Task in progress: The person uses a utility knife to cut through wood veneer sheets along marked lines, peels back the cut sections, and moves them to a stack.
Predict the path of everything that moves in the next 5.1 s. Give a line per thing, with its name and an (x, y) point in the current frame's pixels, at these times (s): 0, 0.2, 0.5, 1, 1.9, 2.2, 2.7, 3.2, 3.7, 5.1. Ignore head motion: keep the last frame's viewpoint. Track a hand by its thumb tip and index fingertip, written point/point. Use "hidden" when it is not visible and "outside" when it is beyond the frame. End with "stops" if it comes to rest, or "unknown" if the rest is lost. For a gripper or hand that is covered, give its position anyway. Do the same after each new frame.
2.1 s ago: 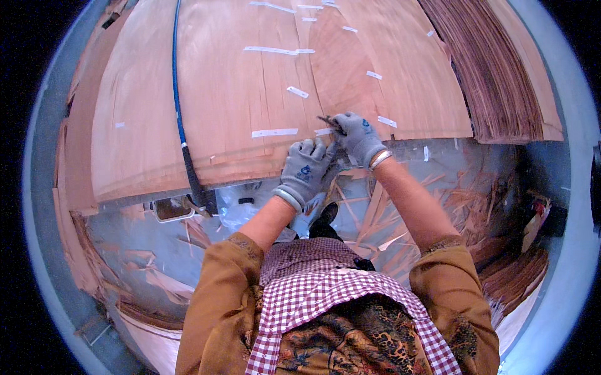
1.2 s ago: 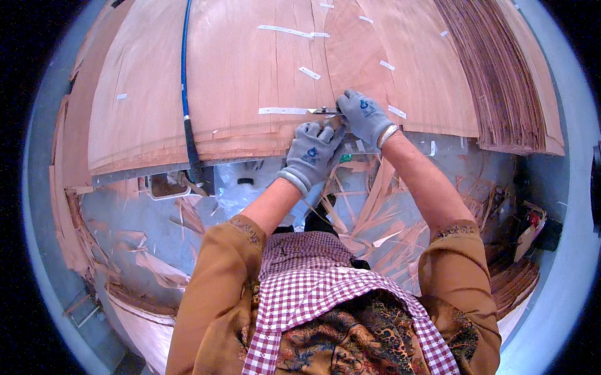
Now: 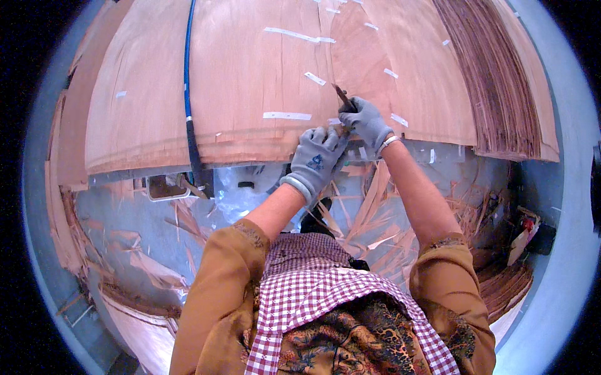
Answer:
utility knife: (345, 99) (343, 101) (347, 105) (334, 115) (340, 116) (357, 104) (350, 105) (383, 113) (263, 144) (361, 202)
long blue rod: (187, 58) (187, 58) (187, 58) (187, 58) (187, 58) (187, 58) (187, 58) (187, 58) (187, 58) (205, 35)
taped wood veneer sheet: (286, 49) (286, 49) (286, 49) (286, 49) (286, 49) (286, 49) (286, 49) (286, 49) (286, 49) (222, 25)
left hand: (339, 158)/(345, 136) (340, 159)/(346, 135) (340, 159)/(346, 137) (342, 159)/(345, 141) (340, 154)/(345, 137) (339, 154)/(347, 135) (342, 158)/(348, 133) (345, 147)/(348, 134) (230, 175)/(228, 171) (96, 151)/(100, 152)
right hand: (339, 116)/(344, 113) (342, 115)/(346, 112) (342, 121)/(350, 117) (342, 125)/(346, 116) (349, 125)/(351, 120) (351, 119)/(357, 115) (349, 120)/(357, 113) (369, 127)/(363, 122) (261, 163)/(255, 136) (347, 212)/(345, 207)

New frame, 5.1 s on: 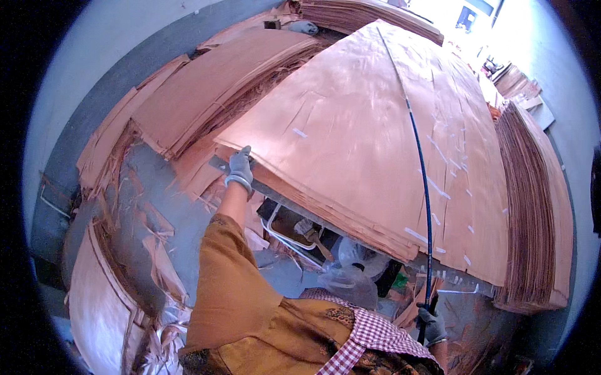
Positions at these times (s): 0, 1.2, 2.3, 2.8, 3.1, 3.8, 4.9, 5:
utility knife: (433, 305) (407, 326) (431, 311) (460, 301) (498, 322) (560, 318) hidden hidden
long blue rod: (422, 164) (361, 181) (435, 234) (505, 286) (529, 306) hidden hidden hidden
taped wood veneer sheet: (385, 141) (448, 140) (441, 125) (479, 196) (507, 220) (556, 229) (564, 238) (564, 237)
left hand: (247, 147)/(245, 151) (354, 149)/(348, 145) (334, 142)/(349, 127) (390, 278)/(393, 279) (438, 303)/(436, 305) (527, 297)/(526, 297) (557, 265)/(556, 263) (558, 265)/(556, 263)
right hand: (422, 309)/(420, 307) (399, 328)/(401, 322) (424, 309)/(429, 299) (456, 307)/(456, 292) (496, 330)/(492, 315) (557, 320)/(556, 317) unknown

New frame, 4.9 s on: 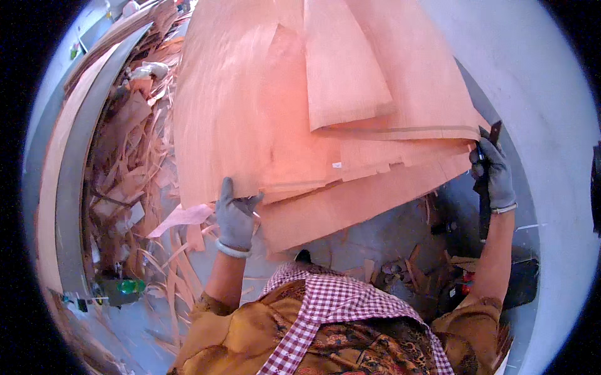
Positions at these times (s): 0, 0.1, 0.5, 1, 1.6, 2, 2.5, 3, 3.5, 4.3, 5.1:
utility knife: (494, 136) (485, 131) (470, 130) (470, 144) (475, 143) (482, 158) (479, 155) (474, 140) (488, 148) (481, 166) (473, 142)
long blue rod: (483, 192) (478, 184) (470, 171) (472, 178) (474, 178) (478, 188) (475, 186) (471, 170) (487, 185) (479, 192) (472, 177)
taped wood veneer sheet: (305, 80) (314, 77) (359, 80) (359, 63) (346, 62) (352, 68) (350, 64) (347, 59) (368, 64) (370, 73) (341, 63)
left hand: (227, 183)/(237, 174) (234, 178)/(244, 170) (288, 189)/(291, 179) (301, 207)/(302, 199) (286, 207)/(290, 202) (291, 232)/(294, 225) (302, 215)/(301, 208) (302, 193)/(306, 189) (358, 198)/(353, 188) (328, 235)/(326, 227) (310, 198)/(316, 197)
right hand: (484, 142)/(477, 133) (478, 135)/(472, 128) (467, 139)/(460, 138) (465, 147)/(464, 151) (468, 146)/(469, 151) (474, 162)/(476, 169) (473, 157)/(474, 161) (468, 142)/(469, 149) (482, 154)/(481, 156) (475, 170)/(475, 172) (467, 146)/(468, 148)

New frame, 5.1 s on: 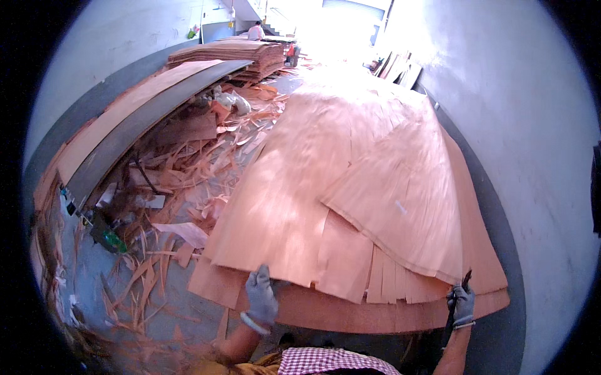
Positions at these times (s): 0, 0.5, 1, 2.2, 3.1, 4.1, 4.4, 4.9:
utility knife: (466, 281) (462, 270) (455, 276) (428, 304) (480, 329) (362, 280) (373, 280) (380, 279)
long blue rod: (450, 317) (448, 307) (445, 313) (427, 278) (480, 245) (429, 227) stops
taped wood veneer sheet: (347, 169) (348, 187) (360, 212) (401, 212) (417, 205) (377, 225) (370, 218) (370, 218)
left hand: (264, 267)/(271, 270) (258, 256)/(264, 255) (325, 290)/(331, 269) (353, 287)/(362, 274) (345, 290)/(355, 276) (340, 278)/(341, 265) (341, 278)/(343, 269) (359, 269)/(363, 262)
right hand: (457, 284)/(457, 287) (456, 273)/(450, 274) (449, 281)/(446, 282) (417, 308)/(417, 313) (475, 329)/(476, 328) (369, 285)/(371, 273) (372, 282)/(375, 276) (376, 282)/(377, 275)

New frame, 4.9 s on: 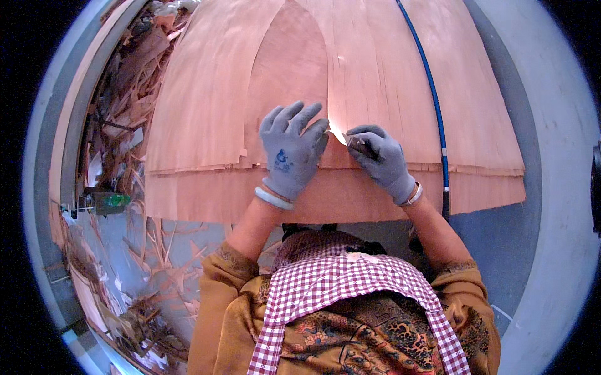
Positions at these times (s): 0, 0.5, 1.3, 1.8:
utility knife: (360, 146) (349, 155) (334, 169) (376, 154)
left hand: (322, 135)/(324, 123) (313, 157)/(306, 148) (317, 161)/(314, 155) (317, 169)/(323, 147)
right hand: (354, 152)/(354, 140) (348, 160)/(349, 149) (343, 163)/(344, 157) (373, 155)/(369, 142)

